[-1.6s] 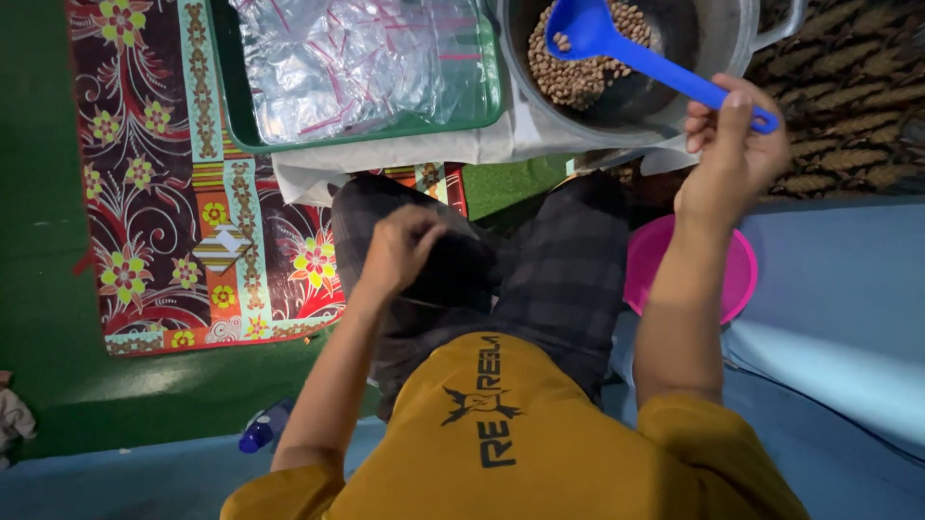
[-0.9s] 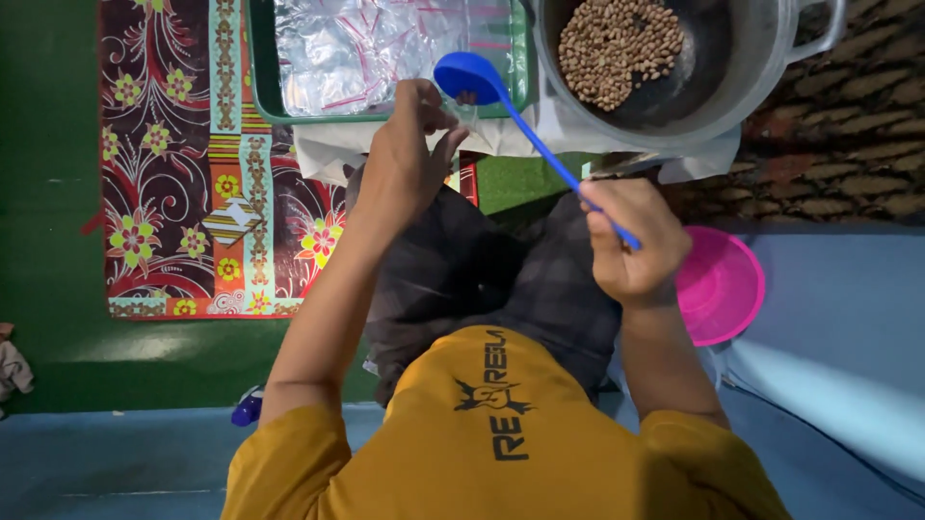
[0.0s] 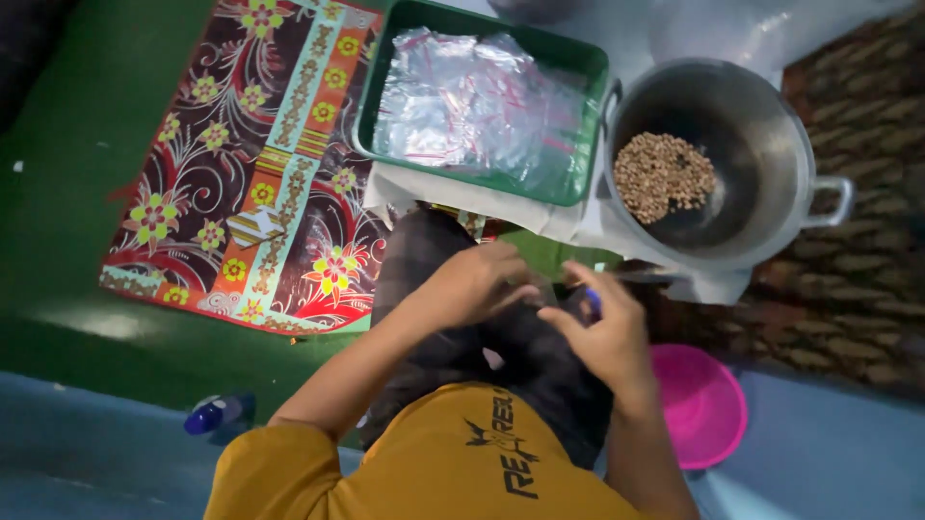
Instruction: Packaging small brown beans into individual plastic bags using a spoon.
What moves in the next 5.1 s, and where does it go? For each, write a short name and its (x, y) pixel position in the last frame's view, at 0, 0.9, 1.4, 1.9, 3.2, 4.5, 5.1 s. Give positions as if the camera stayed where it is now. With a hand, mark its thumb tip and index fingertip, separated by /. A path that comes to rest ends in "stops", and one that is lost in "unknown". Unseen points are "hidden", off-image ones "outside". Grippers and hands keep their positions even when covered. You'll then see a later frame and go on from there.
blue plastic ladle: (593, 300) (564, 310) (568, 314) (658, 375) (645, 361) (574, 343) (592, 350)
small clear zip bag: (538, 293) (525, 295) (528, 305) (512, 297) hidden hidden hidden
small clear zip bag: hidden hidden hidden hidden (476, 99) (534, 301) (541, 277)
left hand: (531, 292)/(524, 283) (519, 300)/(516, 298) (520, 308)/(520, 306) (503, 301)/(504, 297) (479, 116)/(485, 87) (524, 331)/(529, 306) (509, 288)/(517, 283)
right hand: (541, 312)/(569, 269) (530, 297)/(530, 297) (532, 306)/(532, 306) (577, 304)/(594, 309) (594, 290)/(606, 295) (534, 312)/(535, 310) (565, 301)/(585, 290)

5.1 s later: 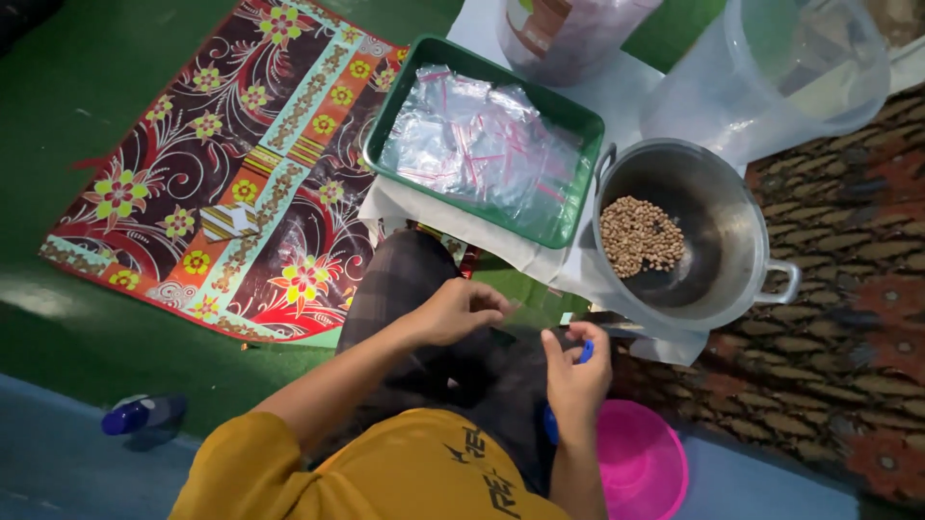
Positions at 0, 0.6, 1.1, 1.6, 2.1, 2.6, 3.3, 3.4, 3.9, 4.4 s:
blue plastic ladle: (567, 390) (541, 399) (570, 410) (550, 367) (677, 305) (674, 269) (680, 275) (681, 275) (652, 284) (578, 274)
small clear zip bag: (526, 313) (518, 334) (510, 348) (497, 368) (486, 333) (490, 333) (491, 336) (491, 335) (516, 287) (525, 251)
left hand: (495, 321)/(503, 316) (507, 353)/(514, 340) (501, 352)/(505, 346) (494, 367)/(493, 363) (491, 332)/(490, 324) (490, 336)/(489, 331) (495, 338)/(492, 332) (494, 338)/(492, 331) (512, 292)/(515, 272) (526, 261)/(517, 242)
right hand: (546, 340)/(565, 332) (520, 349)/(521, 343) (513, 358)/(525, 367) (528, 367)/(533, 368) (754, 356)/(728, 335) (681, 304)/(681, 289) (726, 334)/(715, 315) (726, 333)/(716, 316) (715, 349)/(702, 328) (598, 354)/(595, 333)

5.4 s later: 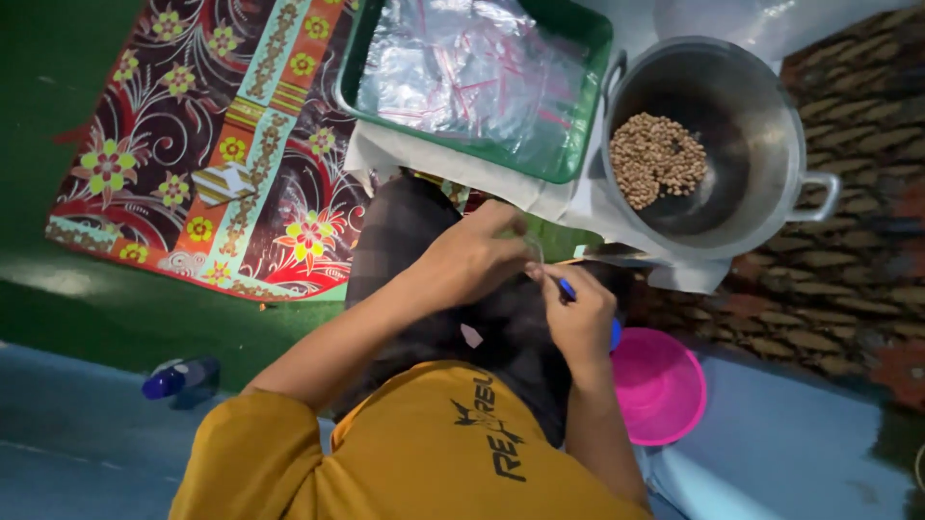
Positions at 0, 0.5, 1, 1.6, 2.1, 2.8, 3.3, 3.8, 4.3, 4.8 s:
blue plastic ladle: (575, 298) (575, 291) (567, 292) (629, 347) (629, 361) (627, 354) (631, 355) (631, 355) (579, 304) (547, 320)
small clear zip bag: (532, 256) (528, 274) (520, 274) (511, 273) (530, 223) hidden hidden hidden hidden hidden
small clear zip bag: hidden hidden hidden hidden hidden hidden (470, 71) (481, 54) (491, 201) (506, 275)
left hand: (535, 266)/(529, 263) (514, 271)/(521, 261) (515, 281)/(510, 275) (494, 274)/(491, 272) (527, 203)/(527, 206) (545, 103)/(552, 83) (471, 91)/(469, 69) (473, 65)/(471, 42) (498, 205)/(501, 196) (503, 312)/(500, 304)
right hand: (537, 278)/(540, 270) (528, 283)/(535, 275) (521, 280)/(526, 278) (543, 289)/(562, 280) (594, 280)/(599, 292) (596, 280)/(604, 286) (599, 279)/(605, 287) (598, 279)/(605, 287) (540, 296)/(549, 292) (514, 303)/(516, 298)

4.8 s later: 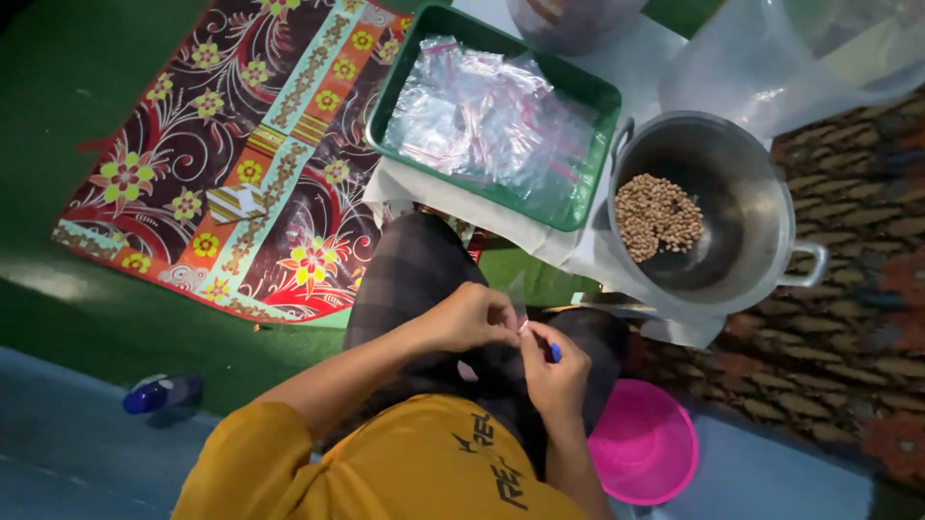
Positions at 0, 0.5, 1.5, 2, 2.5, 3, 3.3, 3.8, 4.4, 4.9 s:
blue plastic ladle: (555, 352) (585, 390) (700, 271) (663, 268) (698, 254) (713, 254) (721, 259) (718, 257) (702, 260) (627, 267)
small clear zip bag: (517, 306) (525, 327) (495, 323) (488, 326) (491, 325) (494, 331) (496, 333) (494, 330) (495, 320) (501, 251)
left hand: (513, 342)/(510, 334) (508, 338)/(511, 331) (484, 325)/(485, 321) (476, 322)/(479, 323) (477, 325)/(485, 321) (490, 334)/(480, 331) (490, 334)/(481, 334) (490, 332)/(481, 329) (487, 320)/(489, 315) (492, 258)/(488, 230)
right hand: (524, 334)/(526, 330) (528, 340)/(531, 348) (741, 324)/(733, 303) (693, 294)/(684, 286) (745, 308)/(735, 290) (749, 317)/(743, 301) (751, 317)/(744, 300) (754, 319)/(745, 301) (764, 323)/(751, 307) (703, 340)/(690, 316)

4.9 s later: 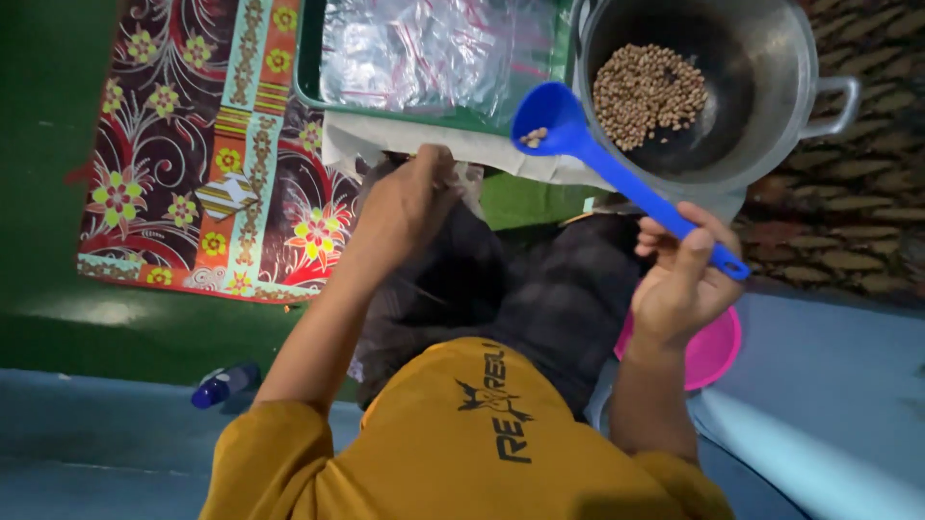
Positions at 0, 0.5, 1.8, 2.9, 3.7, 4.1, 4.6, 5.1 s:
blue plastic ladle: (607, 168) (521, 183) (554, 259) (546, 261) (636, 303) stops
small clear zip bag: (465, 185) (472, 171) (498, 252) (498, 260) (510, 88) outside hidden hidden
small clear zip bag: hidden hidden hidden hidden hidden hidden (454, 54) (451, 32)
left hand: (458, 195)/(444, 166) (466, 178)/(443, 153) (492, 257)/(497, 244) (493, 267)/(488, 264) (499, 90)/(508, 90) outside (446, 69)/(451, 61) (448, 46)/(431, 42)
right hand: (706, 233)/(691, 206) (569, 268)/(564, 242) (512, 256)/(516, 254) (506, 262)/(508, 262) (583, 236)/(592, 244) stops

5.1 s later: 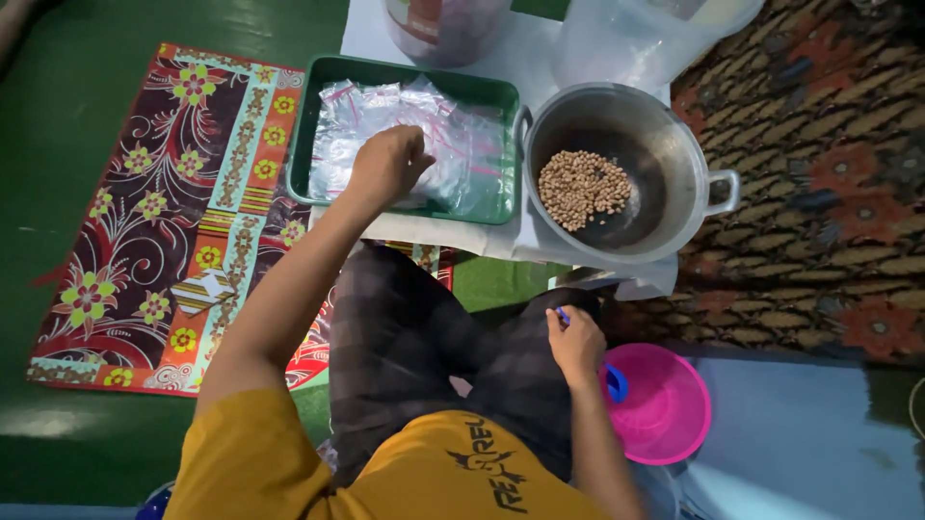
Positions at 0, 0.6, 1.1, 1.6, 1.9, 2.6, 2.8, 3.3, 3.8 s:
blue plastic ladle: (607, 373) (523, 364) (545, 370) (522, 347) (521, 375) (524, 343) (550, 382) (666, 237) (607, 245)
small clear zip bag: (431, 153) (480, 308) (488, 308) (491, 313) (477, 319) (482, 331) (471, 342) (458, 328) (459, 331)
left hand: (429, 163)/(415, 161) (495, 315)/(482, 307) (474, 320)/(465, 315) (478, 339)/(481, 336) (479, 349)/(474, 348) (470, 369)/(476, 350) (462, 354)/(464, 345) (454, 337)/(458, 328) (456, 343)/(456, 337)
right hand: (549, 314)/(558, 319) (482, 333)/(488, 326) (511, 324)/(514, 321) (483, 341)/(492, 341) (488, 341)/(491, 335) (502, 353)/(508, 353) (523, 336)/(513, 333) (709, 284)/(697, 259) (642, 261)/(626, 253)

